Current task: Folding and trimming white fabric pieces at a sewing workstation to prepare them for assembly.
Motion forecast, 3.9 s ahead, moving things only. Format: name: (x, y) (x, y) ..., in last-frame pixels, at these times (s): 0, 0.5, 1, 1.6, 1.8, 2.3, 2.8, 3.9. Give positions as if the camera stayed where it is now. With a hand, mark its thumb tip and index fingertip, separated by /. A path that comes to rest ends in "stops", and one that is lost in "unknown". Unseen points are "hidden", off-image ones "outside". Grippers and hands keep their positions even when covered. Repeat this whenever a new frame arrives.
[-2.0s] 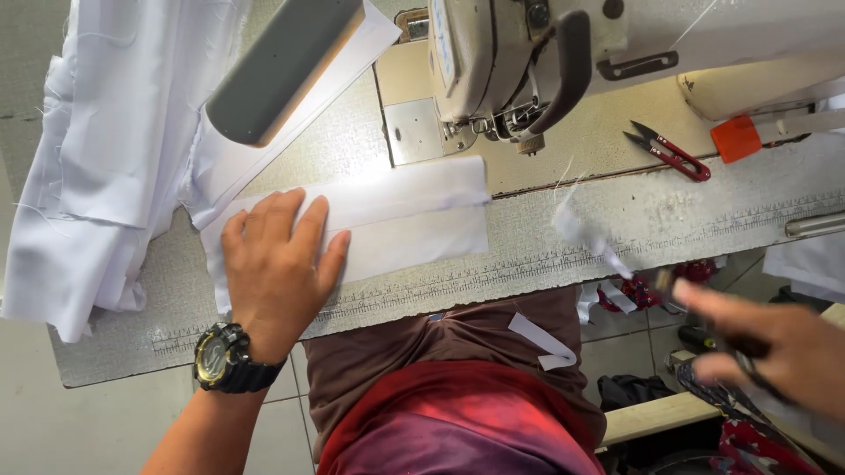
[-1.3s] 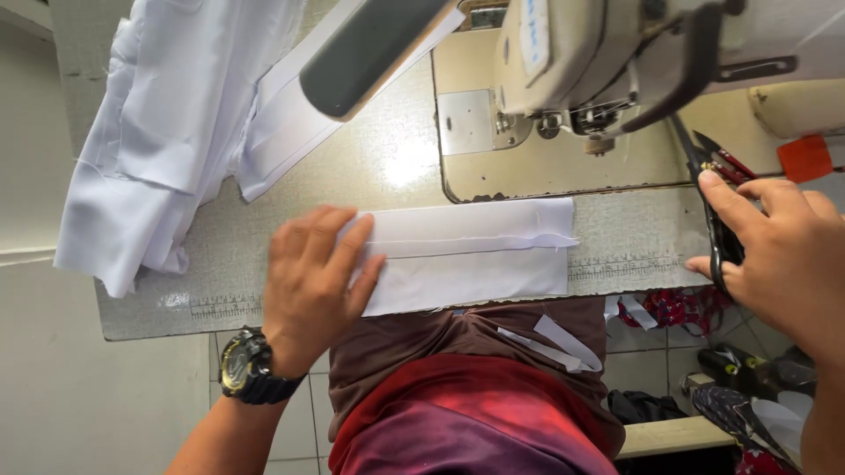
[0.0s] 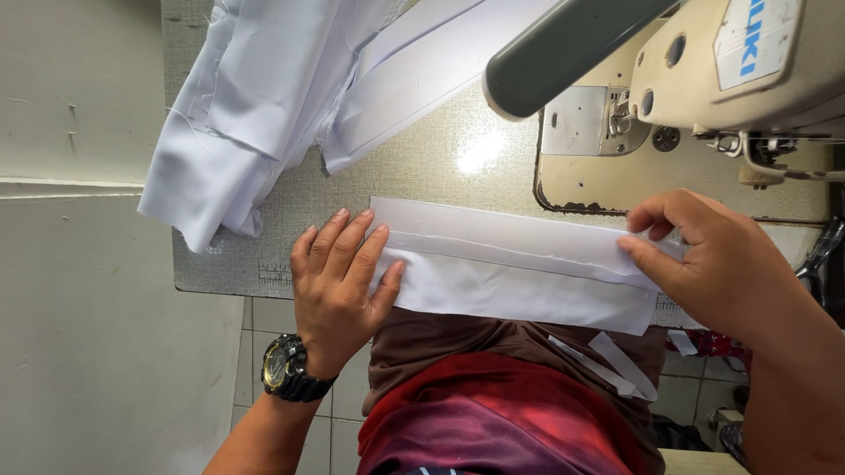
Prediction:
folded white fabric piece: (515, 264) (513, 264) (514, 265) (515, 254) (512, 253) (493, 232) (486, 227) (480, 192)
left hand: (399, 259)/(386, 233) (434, 293)/(429, 287) (465, 300)/(454, 254) (472, 309)/(455, 221) (472, 309)/(453, 222) (501, 273)/(461, 196) (611, 323)/(607, 215) (598, 298)/(600, 177)
right hand: (633, 248)/(634, 235) (637, 248)/(634, 249) (632, 238)/(627, 222) (646, 227)/(644, 214) (649, 222)/(647, 216) (633, 196)/(639, 188) (641, 171)/(662, 148) (661, 111)/(668, 97)

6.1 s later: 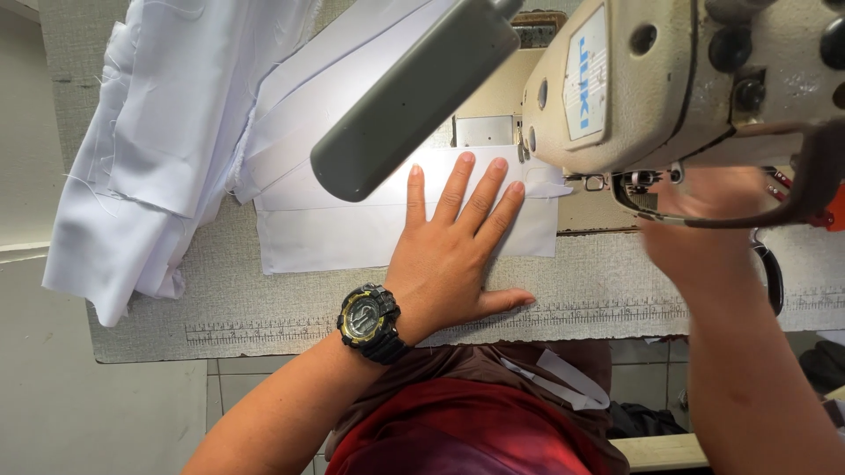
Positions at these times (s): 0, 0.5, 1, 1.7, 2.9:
folded white fabric piece: (403, 211) (399, 207) (402, 208) (407, 203) (391, 169)
left hand: (533, 303)/(520, 185) (529, 299)/(516, 181) (529, 304)/(517, 181) (529, 297)/(512, 181) (520, 267)/(507, 151)

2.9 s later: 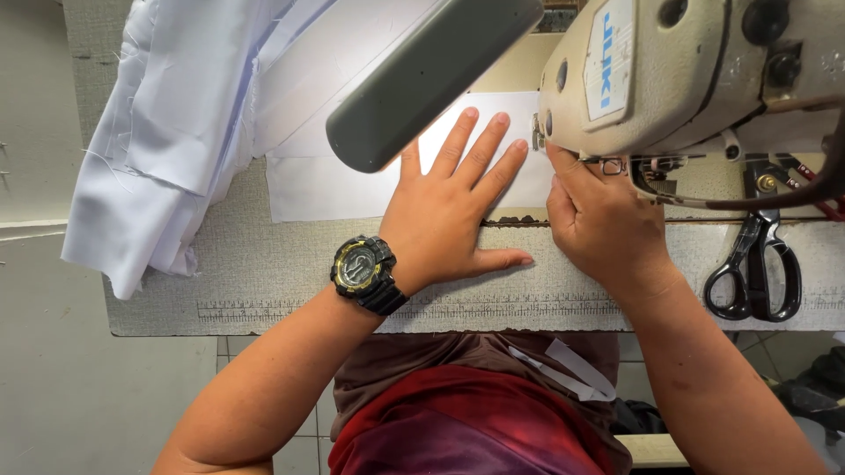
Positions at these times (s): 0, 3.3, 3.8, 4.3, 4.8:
folded white fabric piece: (403, 161) (419, 86) stops
folded white fabric piece: (330, 66) (254, 244) (499, 282) (514, 318) (500, 292)
left hand: (531, 265)/(522, 145) (241, 248)/(176, 187) (449, 319)/(436, 257) (355, 256)/(359, 241) (383, 300)/(368, 270)
right hand: (564, 183)/(552, 144) (797, 307)/(803, 278) (567, 360)/(557, 337) (631, 307)/(624, 303) (606, 271)/(614, 221)

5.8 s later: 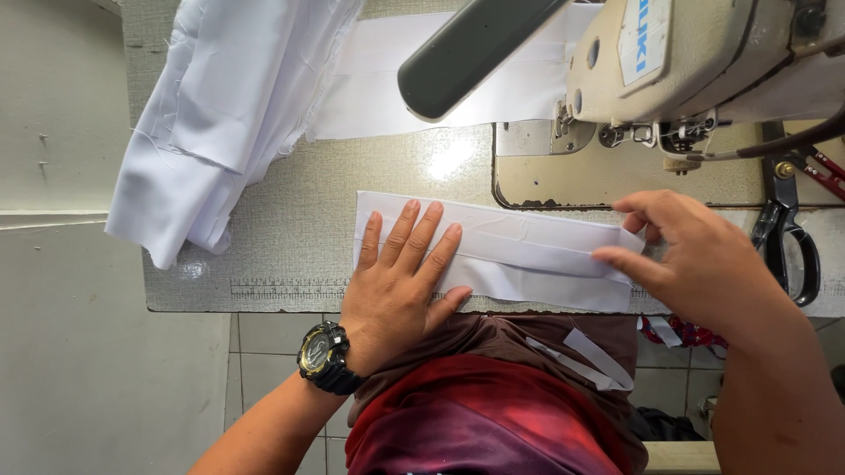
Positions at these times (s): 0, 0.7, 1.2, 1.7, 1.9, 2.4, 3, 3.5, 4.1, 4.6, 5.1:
folded white fabric piece: (499, 253) (507, 251) (507, 247) (490, 239) (466, 224) (451, 220) (436, 187) (437, 171) stops
left hand: (470, 287)/(458, 230) (471, 289)/(447, 223) (479, 286)/(464, 205) (466, 280)/(450, 196) (438, 269)/(419, 181) (575, 300)/(574, 198) (565, 266)/(557, 159) (566, 257)/(561, 145) (568, 259)/(572, 152) (569, 264)/(573, 152) (561, 273)/(565, 154)
right hand: (599, 257)/(615, 215) (612, 232)/(625, 209) (624, 226)/(641, 198) (621, 217)/(626, 203) (595, 193)/(592, 196) (587, 187)/(585, 179) (572, 164)/(573, 138) (575, 146)/(574, 125) unknown

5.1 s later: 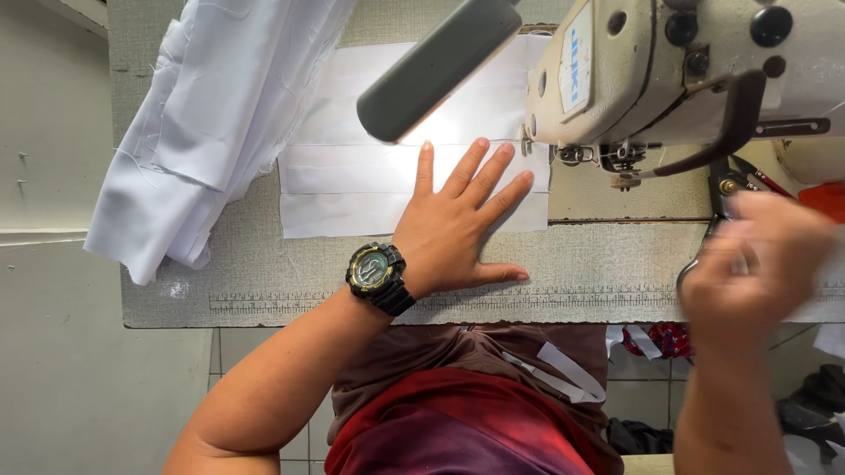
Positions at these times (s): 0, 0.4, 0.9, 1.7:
folded white fabric piece: (413, 189) (413, 189) (411, 166) (413, 152)
left hand: (529, 283)/(529, 173) (526, 280)/(515, 174) (526, 259)/(516, 147) (533, 246)/(515, 154)
right hand: (694, 224)/(677, 202) (538, 210)/(531, 191) (543, 187)/(534, 166) unknown

